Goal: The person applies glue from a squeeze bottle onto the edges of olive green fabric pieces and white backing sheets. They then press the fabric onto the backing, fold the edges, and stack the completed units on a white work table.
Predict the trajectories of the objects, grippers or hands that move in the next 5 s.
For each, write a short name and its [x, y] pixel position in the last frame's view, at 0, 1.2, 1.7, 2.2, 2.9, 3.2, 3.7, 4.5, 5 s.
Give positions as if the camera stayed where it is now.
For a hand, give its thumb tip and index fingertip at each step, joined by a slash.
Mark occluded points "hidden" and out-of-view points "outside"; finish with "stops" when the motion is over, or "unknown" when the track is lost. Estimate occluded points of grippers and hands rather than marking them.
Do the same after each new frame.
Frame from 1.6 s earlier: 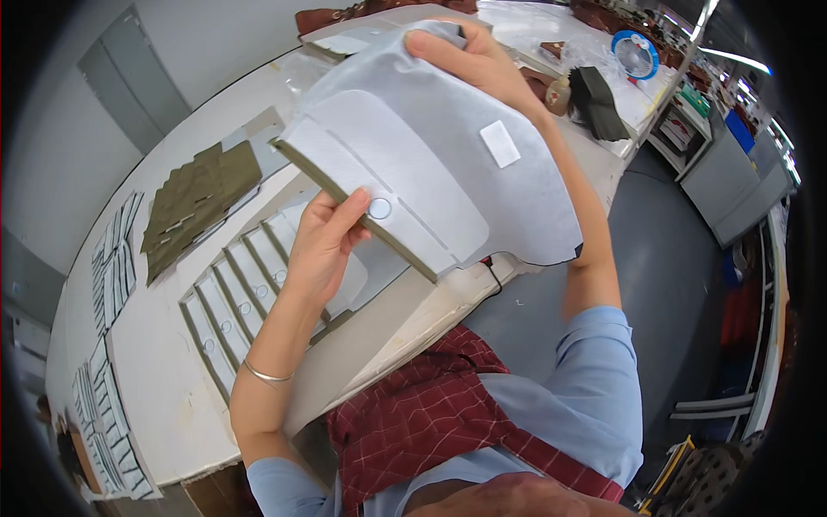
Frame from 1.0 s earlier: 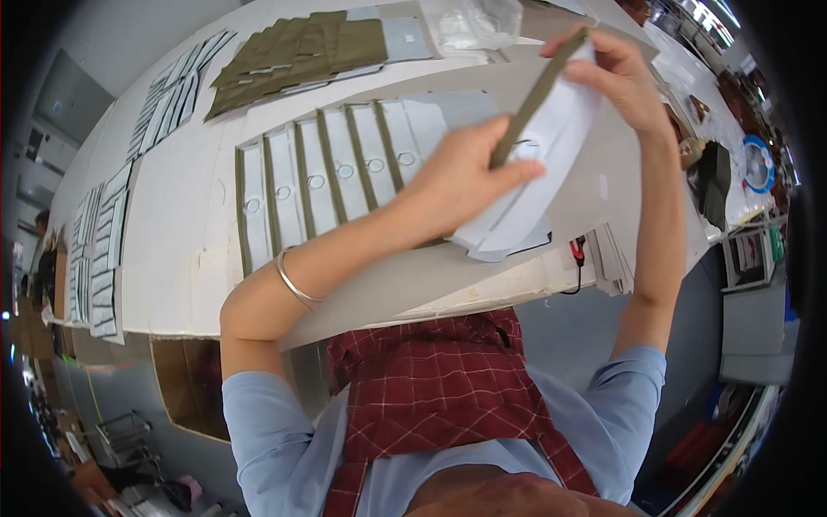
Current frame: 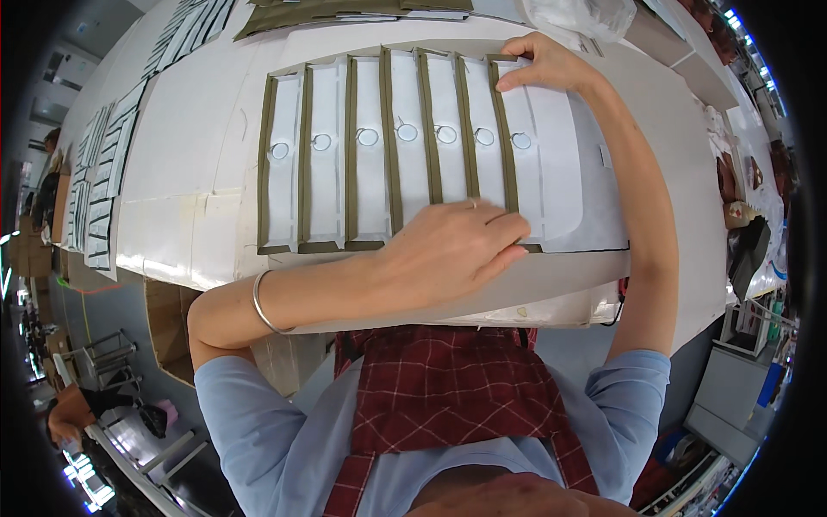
olive fabric panel with white backing: [553, 155] [544, 155] [536, 147] stops
olive fabric panel with white backing: hidden hidden hidden hidden hidden outside outside outside [661, 107]
left hand: [514, 263]/[523, 232] [473, 255]/[495, 183] [481, 256]/[505, 193] [491, 253]/[502, 192] [455, 49]/[428, 15] [462, 21]/[433, 2] [451, 12]/[437, 5] [445, 12]/[436, 10] [688, 113]/[635, 61]
right hand: [503, 86]/[512, 73] [575, 182]/[571, 139] [542, 80]/[545, 68] [461, 5]/[465, 7] [462, 12]/[462, 13] outside/[467, 3] outside unknown

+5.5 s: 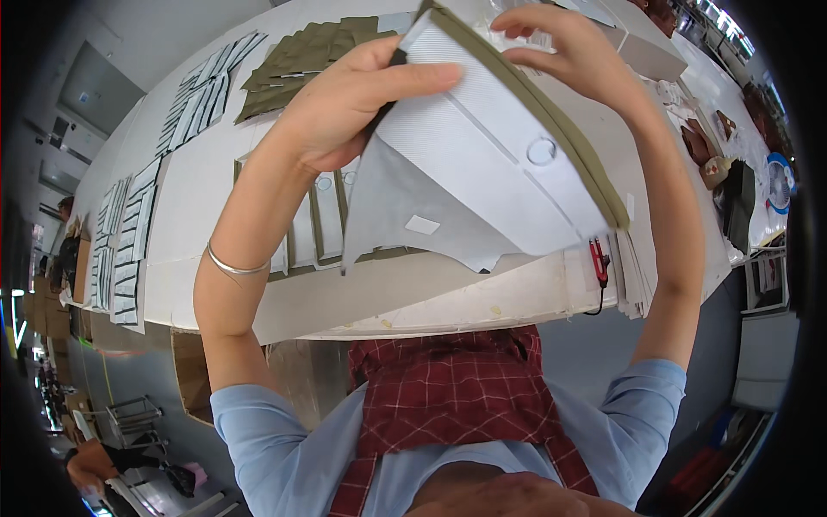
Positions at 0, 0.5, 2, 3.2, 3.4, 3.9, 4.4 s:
olive fabric panel with white backing: [478, 162] [476, 114] [468, 158] stops
olive fabric panel with white backing: hidden hidden [393, 52] [457, 138] [493, 153] [491, 169] [536, 212]
left hand: [461, 70]/[465, 68] outside [412, 208]/[404, 205] [465, 133]/[468, 111] [447, 129]/[461, 92] [404, 144]/[425, 114] [464, 210]/[474, 174]
right hand: [516, 41]/[516, 30] [590, 93]/[587, 71] [424, 71]/[424, 68] [483, 215]/[470, 205] [561, 116]/[578, 48] [582, 147]/[572, 67] [594, 125]/[571, 51]

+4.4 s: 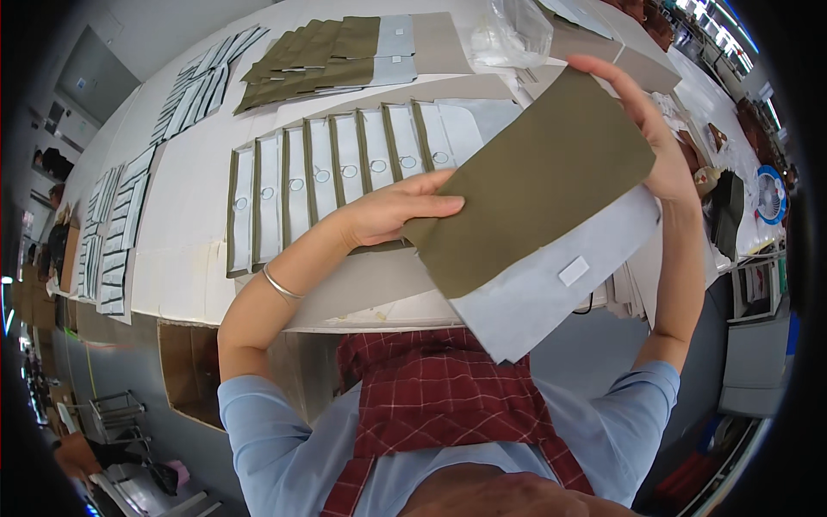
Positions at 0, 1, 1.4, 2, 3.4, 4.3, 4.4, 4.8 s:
olive fabric panel with white backing: [536, 207] [574, 219] [581, 241] [580, 183] [496, 161] stops
amber glue squeeze bottle: [706, 180] [706, 180] [706, 180] [706, 180] [706, 180] [713, 126] [680, 116] [561, 97]
left hand: [467, 203]/[474, 172] [558, 108]/[541, 74] [564, 270]/[560, 255] [545, 260]/[543, 277] [440, 259]/[453, 197] [459, 250]/[465, 193] stops
right hand: [593, 127]/[574, 59] [676, 221]/[682, 88] [665, 191]/[651, 94] [599, 108]/[594, 94] [681, 159]/[679, 150] [728, 133]/[714, 114] [699, 119]/[680, 99] [588, 93]/[570, 74]

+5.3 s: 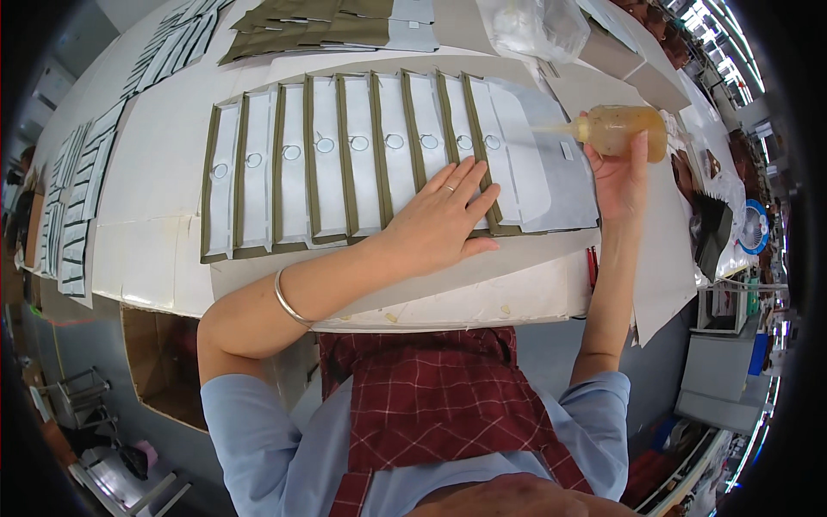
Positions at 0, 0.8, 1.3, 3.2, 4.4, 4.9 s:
amber glue squeeze bottle: [623, 132] [612, 105] [613, 96] [581, 126] [578, 121] [580, 108]
right hand: [638, 129]/[614, 108] [610, 104]/[603, 86] [611, 94]/[605, 81] [585, 115]/[573, 106] [577, 110]/[570, 99] [589, 97]/[571, 87]

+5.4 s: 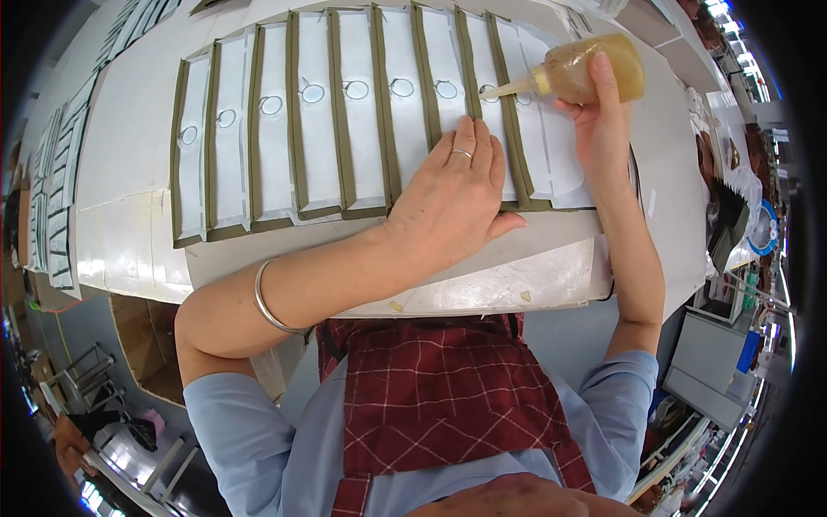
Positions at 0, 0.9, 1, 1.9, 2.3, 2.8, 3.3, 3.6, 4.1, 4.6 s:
amber glue squeeze bottle: [592, 71] [617, 50] [590, 49] [559, 50] [565, 52] [648, 64] [599, 68] [602, 71] [596, 40] [526, 29]
left hand: [512, 220]/[486, 143] [488, 225]/[466, 146] [475, 223]/[453, 144] unknown
right hand: [603, 56]/[580, 50] [642, 40]/[601, 23] [604, 34]/[577, 24] [569, 34]/[545, 28] [572, 37]/[550, 29] [676, 61]/[637, 33] [611, 56]/[587, 47] [614, 57]/[590, 50] [624, 32]/[578, 14] [529, 12]/[509, 8]

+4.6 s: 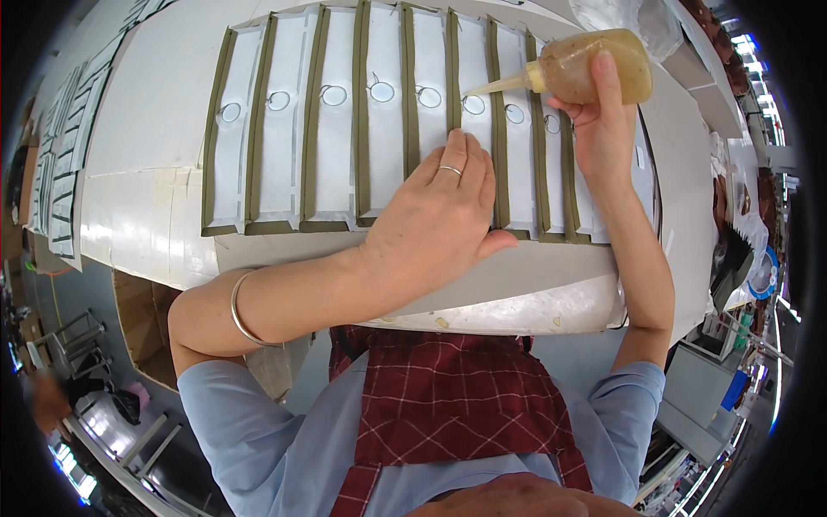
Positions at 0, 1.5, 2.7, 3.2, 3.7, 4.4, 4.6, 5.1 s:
amber glue squeeze bottle: [594, 69] [590, 71] [565, 51] [602, 39] [512, 23] [521, 29] [537, 3] [455, 8]
left hand: [502, 238]/[478, 159] [494, 238]/[470, 163] [485, 227]/[441, 151] [481, 227]/[438, 149] [480, 219]/[468, 139] [473, 223]/[432, 156] [469, 218]/[432, 155] [470, 213]/[435, 152]
right hand: [604, 56]/[579, 43] [601, 54]/[573, 50] [570, 33]/[542, 28] [643, 31]/[577, 5] [513, 5]/[495, 1] [549, 6]/[498, 5] outside outside

